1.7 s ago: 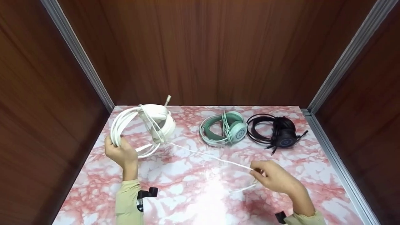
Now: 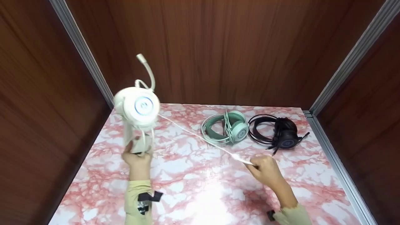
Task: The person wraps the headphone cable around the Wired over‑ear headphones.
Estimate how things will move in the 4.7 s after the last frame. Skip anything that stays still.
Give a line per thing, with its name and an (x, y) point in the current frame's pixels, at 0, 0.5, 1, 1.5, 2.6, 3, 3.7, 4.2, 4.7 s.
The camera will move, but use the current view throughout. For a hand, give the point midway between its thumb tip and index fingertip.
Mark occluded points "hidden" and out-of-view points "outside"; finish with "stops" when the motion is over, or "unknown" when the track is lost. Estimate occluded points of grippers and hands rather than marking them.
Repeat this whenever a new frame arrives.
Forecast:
white wired over-ear headphones: (139, 116) (145, 128) (159, 133) (185, 158) (208, 155) (212, 156) (217, 161) (214, 178) (212, 181)
left hand: (138, 137) (129, 146) (139, 141) (171, 139) (185, 147) (187, 156) (201, 172) (206, 163) (200, 170)
right hand: (254, 164) (262, 173) (258, 177) (258, 155) unknown

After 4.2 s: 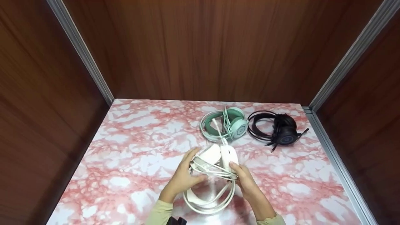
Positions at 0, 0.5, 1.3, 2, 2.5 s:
white wired over-ear headphones: (212, 174) (211, 177) (184, 150) (158, 133) (155, 136)
left hand: (205, 159) (199, 167) (172, 145) (147, 132) (144, 135)
right hand: (232, 163) (227, 163) (234, 161) (238, 172) (238, 175)

